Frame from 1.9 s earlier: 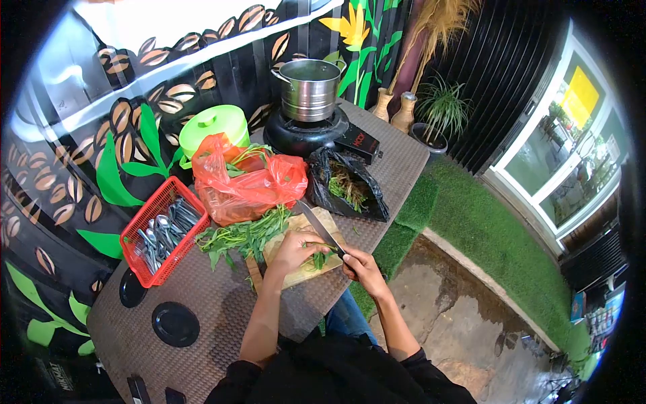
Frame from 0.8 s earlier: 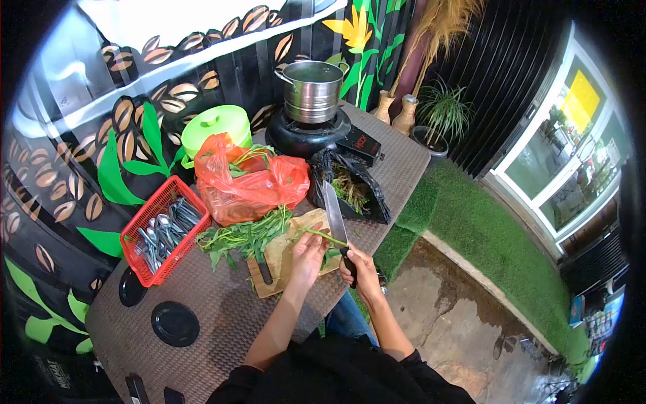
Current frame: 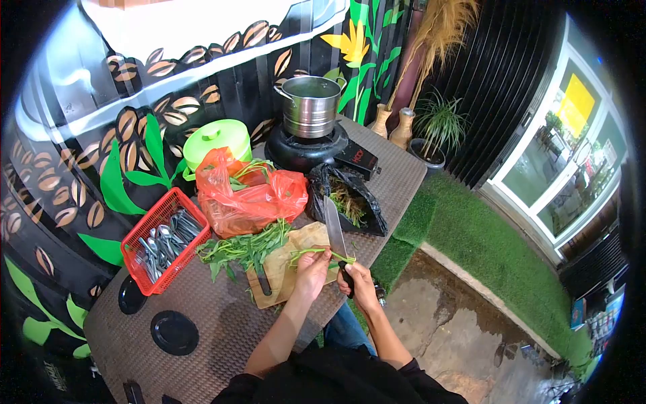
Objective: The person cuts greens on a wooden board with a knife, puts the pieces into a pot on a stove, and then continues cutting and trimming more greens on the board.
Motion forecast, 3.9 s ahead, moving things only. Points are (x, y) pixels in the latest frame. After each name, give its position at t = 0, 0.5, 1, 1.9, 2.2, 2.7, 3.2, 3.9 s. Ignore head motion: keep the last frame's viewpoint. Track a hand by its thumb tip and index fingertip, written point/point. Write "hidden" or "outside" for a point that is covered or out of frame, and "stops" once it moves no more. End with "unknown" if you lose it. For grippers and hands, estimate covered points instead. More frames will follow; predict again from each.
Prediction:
long green stem: (327, 251) (330, 250) (334, 253) (337, 249) (337, 252) (338, 258) stops
right hand: (347, 263)/(341, 270) (351, 262)/(340, 263) (352, 261)/(347, 271) (354, 258)/(350, 267) (355, 260)/(342, 256) stops

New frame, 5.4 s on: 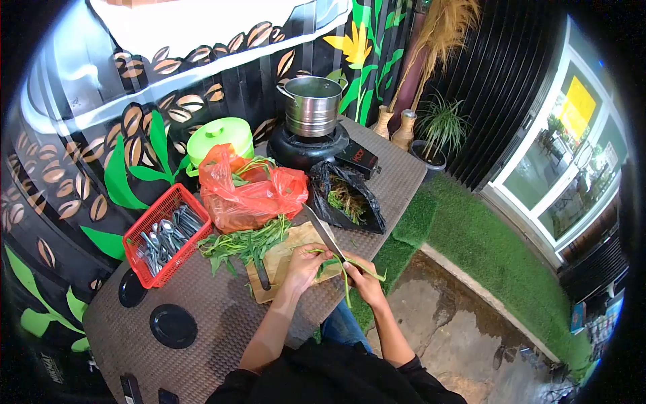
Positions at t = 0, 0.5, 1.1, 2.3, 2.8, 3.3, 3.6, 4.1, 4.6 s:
black-handled kitchen knife: (329, 240) (341, 234) (336, 236) (343, 236) (344, 236) (345, 237) (344, 236) (338, 237) (337, 235)
small bunch of green leaves: (326, 266) (326, 266) (326, 266) (326, 266) (326, 266) (305, 254) stops

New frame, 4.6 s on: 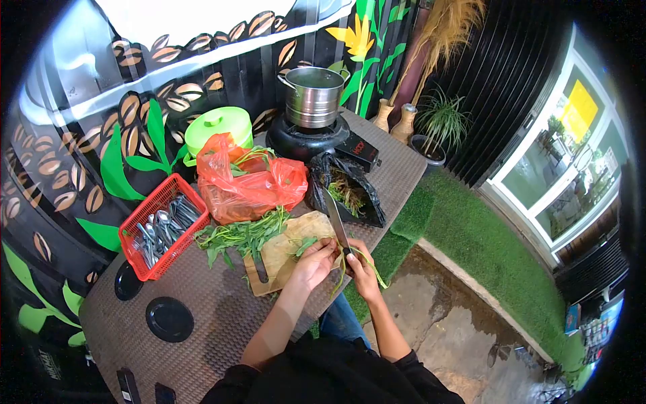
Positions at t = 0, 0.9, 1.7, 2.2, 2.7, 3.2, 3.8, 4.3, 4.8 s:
black-handled kitchen knife: (338, 228) (334, 227) (326, 235) (326, 234) (300, 238) (325, 240) (339, 269) (299, 259) (328, 254)
long green stem: (343, 249) (343, 248) (340, 251) (337, 250) (289, 246) (283, 257) (295, 254) (267, 247) (314, 256)
small bunch of green leaves: (305, 244) hidden hidden hidden (315, 248) (315, 248) (315, 248) (280, 250) (281, 251)
left hand: (330, 241)/(331, 240) (322, 236)/(327, 235) (319, 239)/(324, 236) (319, 240)/(325, 237) (268, 231)/(271, 230) (255, 262)/(253, 255) (288, 260)/(287, 255) (271, 243)/(271, 240) (315, 255)/(316, 251)
right hand: (348, 253)/(344, 240) (346, 251)/(341, 240) (341, 256)/(335, 241) (339, 254)/(334, 241) (312, 243)/(311, 259) (336, 246)/(331, 258) (332, 283)/(337, 280) (302, 270)/(305, 264) (333, 270)/(341, 268)

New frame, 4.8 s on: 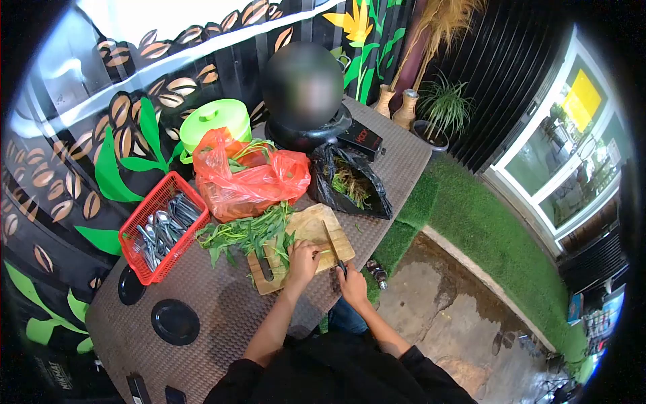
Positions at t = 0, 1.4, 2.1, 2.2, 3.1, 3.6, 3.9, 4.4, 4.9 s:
black-handled kitchen knife: (334, 249) (327, 246) (326, 243) (328, 246) (325, 243) (325, 245) (323, 240) (322, 245) (322, 245)
right hand: (340, 266)/(347, 264) (330, 261)/(338, 261) (330, 257)/(339, 256) (333, 258)/(339, 260) (331, 263)/(336, 261) (329, 260)/(337, 260) (327, 256)/(334, 255) (325, 261)/(333, 258) (325, 264)/(334, 262)

